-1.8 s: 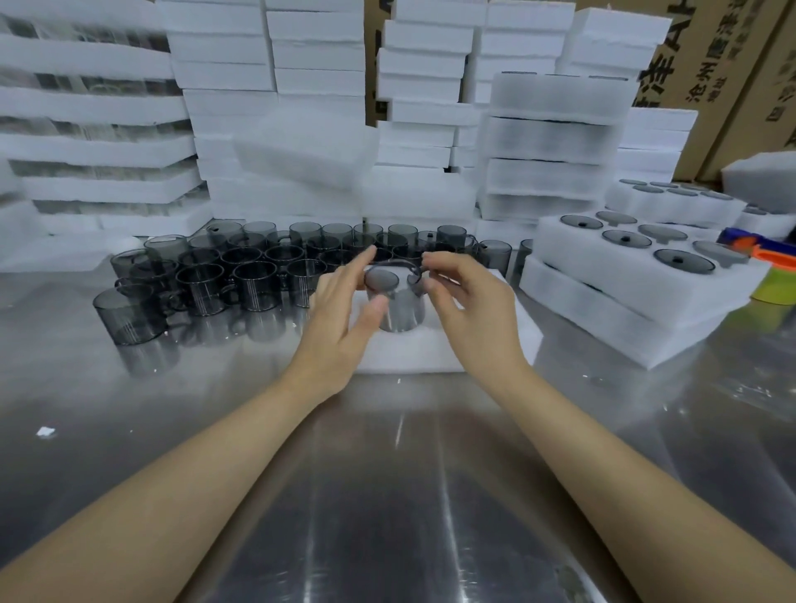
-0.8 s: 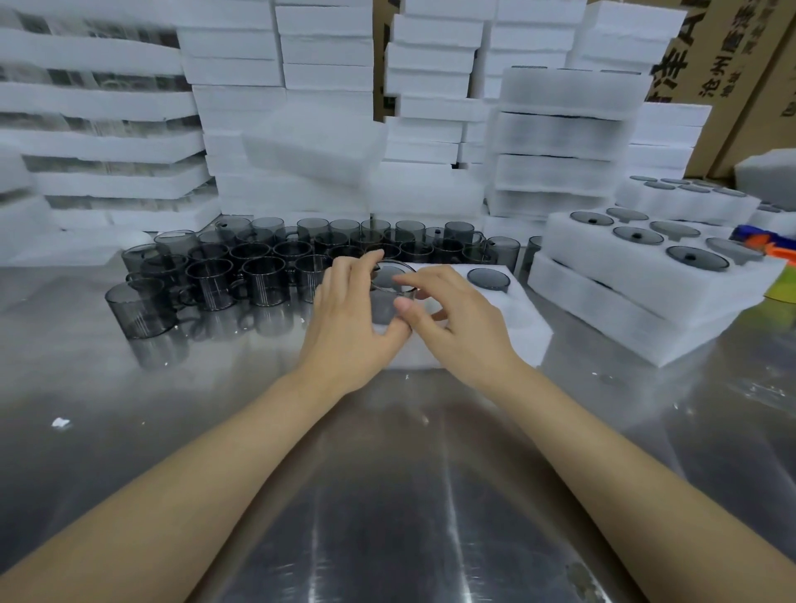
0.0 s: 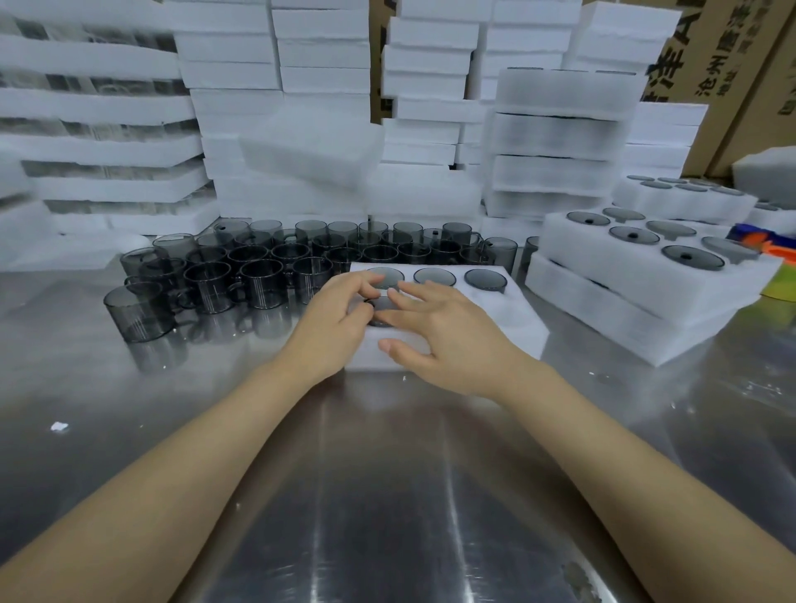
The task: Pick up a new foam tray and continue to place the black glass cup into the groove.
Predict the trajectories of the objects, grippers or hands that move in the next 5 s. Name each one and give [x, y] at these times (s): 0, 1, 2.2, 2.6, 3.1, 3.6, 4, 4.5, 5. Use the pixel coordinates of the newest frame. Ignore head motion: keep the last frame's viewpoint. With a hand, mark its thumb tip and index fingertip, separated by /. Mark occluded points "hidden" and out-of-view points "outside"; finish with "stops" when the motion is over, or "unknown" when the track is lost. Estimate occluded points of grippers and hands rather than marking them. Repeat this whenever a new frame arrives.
black glass cup: hidden [493, 250] [413, 279] [402, 283] [440, 301] [439, 306] stops
left hand: [361, 305]/[378, 301] [363, 305]/[379, 299] [407, 311]/[393, 239] [415, 308]/[388, 268] [353, 278]/[374, 278] [355, 280]/[379, 288] [356, 287]/[380, 297] [358, 288]/[381, 302] [360, 292]/[383, 305]
right hand: [385, 336]/[370, 312] [505, 255]/[498, 263] [444, 291]/[428, 274] [399, 287]/[409, 307] [448, 312]/[447, 319] [417, 315]/[417, 268] [400, 377]/[418, 281] [439, 319]/[439, 301] [404, 297]/[452, 321]

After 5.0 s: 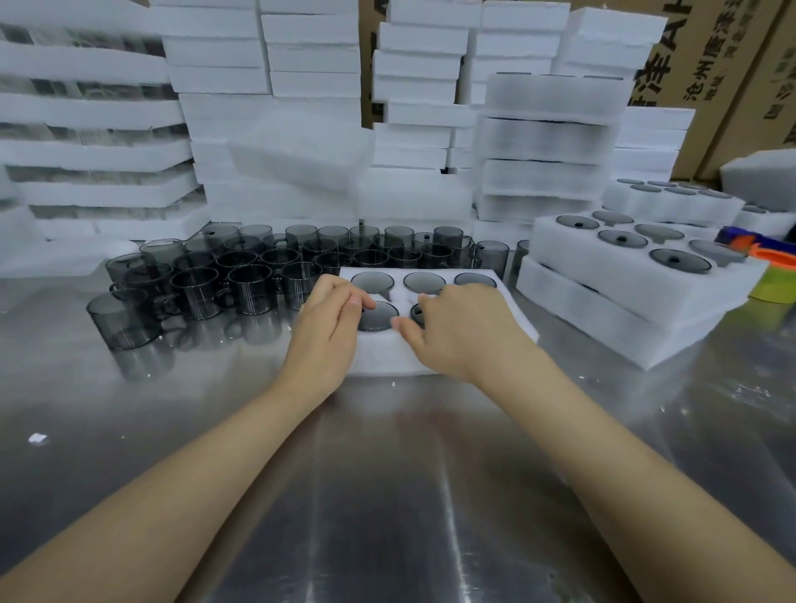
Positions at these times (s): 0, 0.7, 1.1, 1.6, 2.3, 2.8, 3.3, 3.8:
black glass cup: [491, 257] [491, 257] [488, 251] [501, 239] [492, 257] [496, 267] [490, 295] [493, 302]
left hand: [348, 297]/[372, 310] [358, 299]/[367, 332] stops
right hand: [393, 302]/[441, 327] [501, 279]/[489, 269] [476, 255]/[478, 260] [509, 270]/[506, 263] [483, 280]/[494, 224] [461, 285]/[485, 239] [459, 295]/[486, 276] [459, 302]/[467, 279]

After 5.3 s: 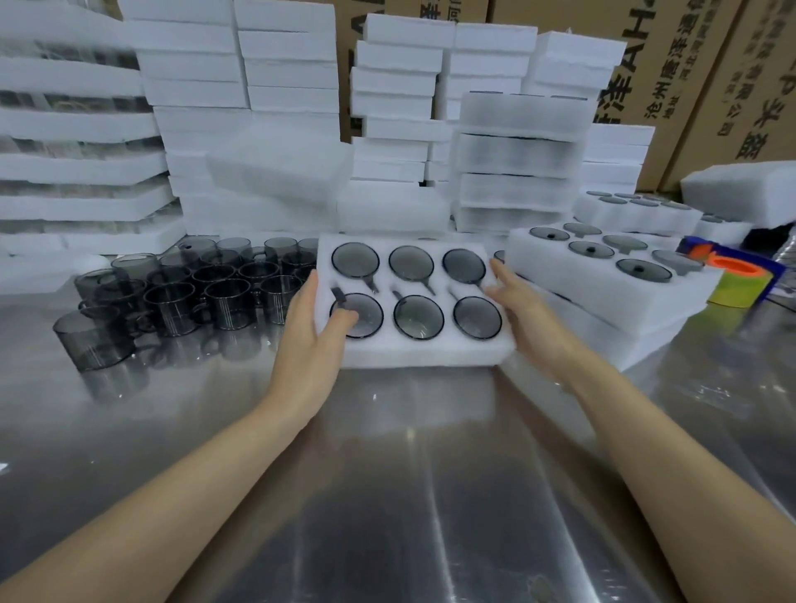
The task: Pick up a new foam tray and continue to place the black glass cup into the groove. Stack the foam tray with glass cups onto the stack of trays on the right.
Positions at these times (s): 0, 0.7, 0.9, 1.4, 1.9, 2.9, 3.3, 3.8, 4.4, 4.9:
white foam tray: [413, 301] [542, 166] [627, 207] [615, 230] [623, 232] stops
white foam tray: [280, 164] [280, 164] [280, 164] [280, 164] [280, 164] [282, 166] [418, 327] [427, 354] stops
black glass cup: [357, 316] [467, 140] [564, 164] [562, 193] stops
black glass cup: [418, 317] [533, 158] [614, 177] [607, 204] stops
black glass cup: [476, 317] [613, 181] [678, 196] [663, 217] stops
left hand: [348, 311]/[328, 263] [333, 291]/[337, 268] [327, 293]/[347, 275] [336, 299]/[367, 296] [348, 300]/[378, 313] [295, 287]/[318, 281] [275, 274]/[308, 278] [344, 325]/[359, 293] [346, 326]/[366, 297] [351, 325]/[370, 296]
right hand: [480, 289]/[476, 257] [554, 225]/[612, 208] [616, 223]/[677, 208] [620, 240]/[675, 220] [400, 314]/[394, 312] [344, 208]/[341, 192] [497, 301]/[479, 313] [466, 252]/[453, 243] [474, 251]/[484, 251] [484, 253]/[500, 243]

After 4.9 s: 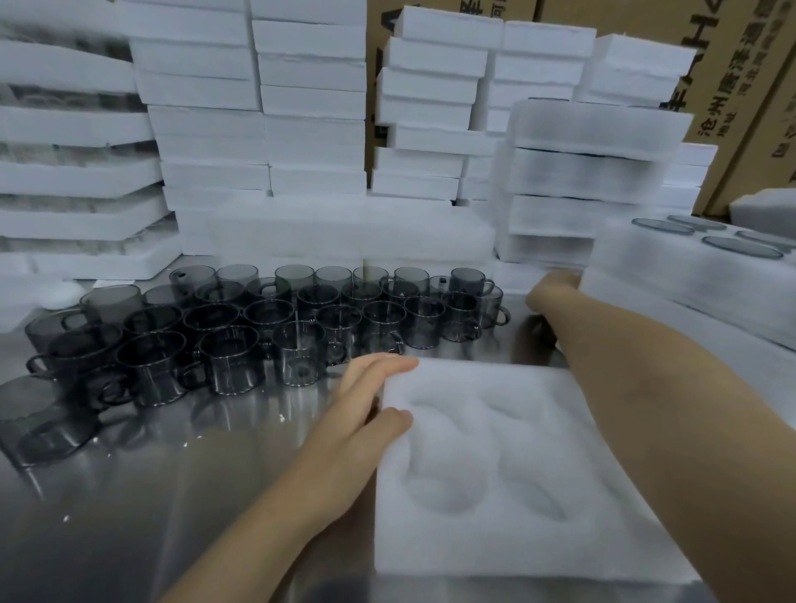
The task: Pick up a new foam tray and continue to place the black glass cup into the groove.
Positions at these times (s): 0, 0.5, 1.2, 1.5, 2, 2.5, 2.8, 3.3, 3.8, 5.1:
black glass cup: hidden hidden [509, 413] [503, 404] [479, 406] [448, 395] [452, 398] [454, 420] [455, 430] [477, 439]
black glass cup: [300, 352] [300, 352] [300, 352] [300, 352] [300, 352] [300, 352] [300, 352] [300, 352] [300, 352] [327, 320]
left hand: [405, 413]/[427, 366] [402, 409]/[428, 368] [389, 395]/[405, 363] [393, 394]/[405, 359] [392, 408]/[404, 345] [383, 391]/[396, 332] [416, 422]/[393, 324] [406, 422]/[405, 332] [393, 420]/[418, 361] [332, 346]/[347, 352]
right hand: [537, 288]/[554, 276] [526, 257]/[523, 253] [468, 410]/[458, 325] [459, 427]/[462, 305] [447, 417]/[443, 314] [475, 379]/[458, 326] [456, 404]/[459, 360] [451, 410]/[439, 357] [446, 414]/[448, 385] [473, 503]/[427, 394]

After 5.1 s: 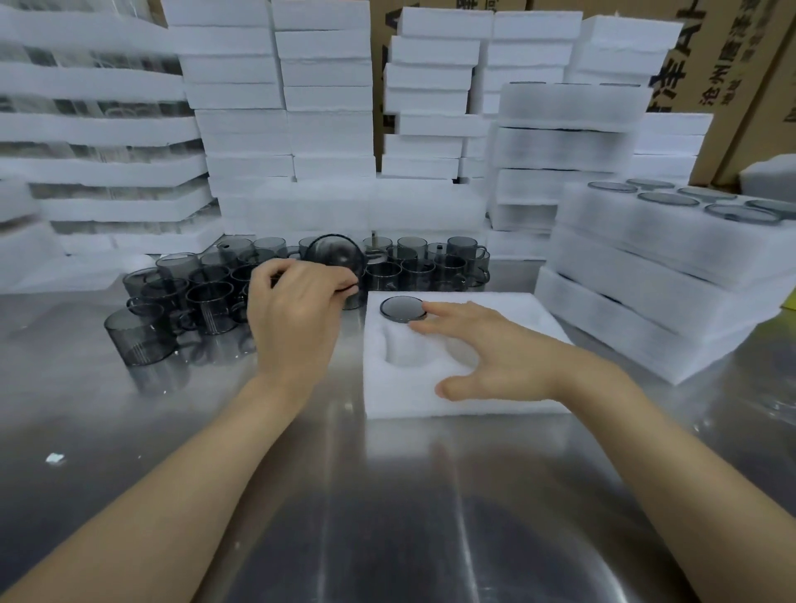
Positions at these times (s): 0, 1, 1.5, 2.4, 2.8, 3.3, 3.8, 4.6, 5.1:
black glass cup: [333, 264] [420, 303] [394, 298] [411, 315] [403, 319] [402, 319] [402, 322] [399, 333] [400, 330]
left hand: [335, 277]/[345, 279] [414, 321]/[390, 254] [419, 308]/[375, 266] [414, 337]/[402, 285] [422, 330]/[403, 287] [419, 326]/[404, 298] [422, 329]/[397, 304] [386, 318]/[403, 320] [371, 320]/[384, 291]
right hand: [436, 386]/[407, 315] [433, 324]/[419, 264] [446, 302]/[444, 272] [425, 321]/[414, 297] [433, 320]/[418, 319] [429, 327]/[414, 324] [429, 324]/[415, 314] [410, 364]/[394, 337] [411, 380]/[396, 326]

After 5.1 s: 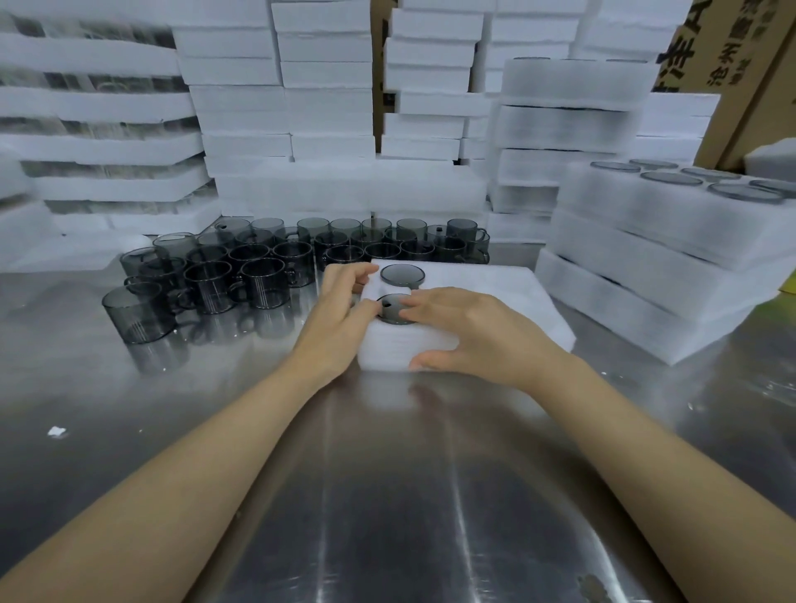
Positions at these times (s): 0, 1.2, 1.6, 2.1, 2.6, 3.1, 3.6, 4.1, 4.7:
black glass cup: [265, 283] [332, 290] [335, 296] [418, 284] [427, 284] [539, 241] [465, 295] [461, 307] [464, 309]
left hand: [370, 300]/[383, 270] [350, 287]/[333, 258] [358, 299]/[330, 282] [432, 310]/[408, 235] [432, 319]/[381, 221] [355, 278]/[375, 266] [355, 280]/[379, 277] [358, 283]/[379, 281] [269, 306]/[239, 262]
right hand: [409, 358]/[395, 305] [480, 253]/[462, 250] [466, 263]/[447, 264] [439, 306]/[424, 235] [413, 318]/[417, 251] [544, 223]/[545, 220] [451, 287]/[459, 255] [424, 350]/[434, 276] [443, 362]/[429, 281]

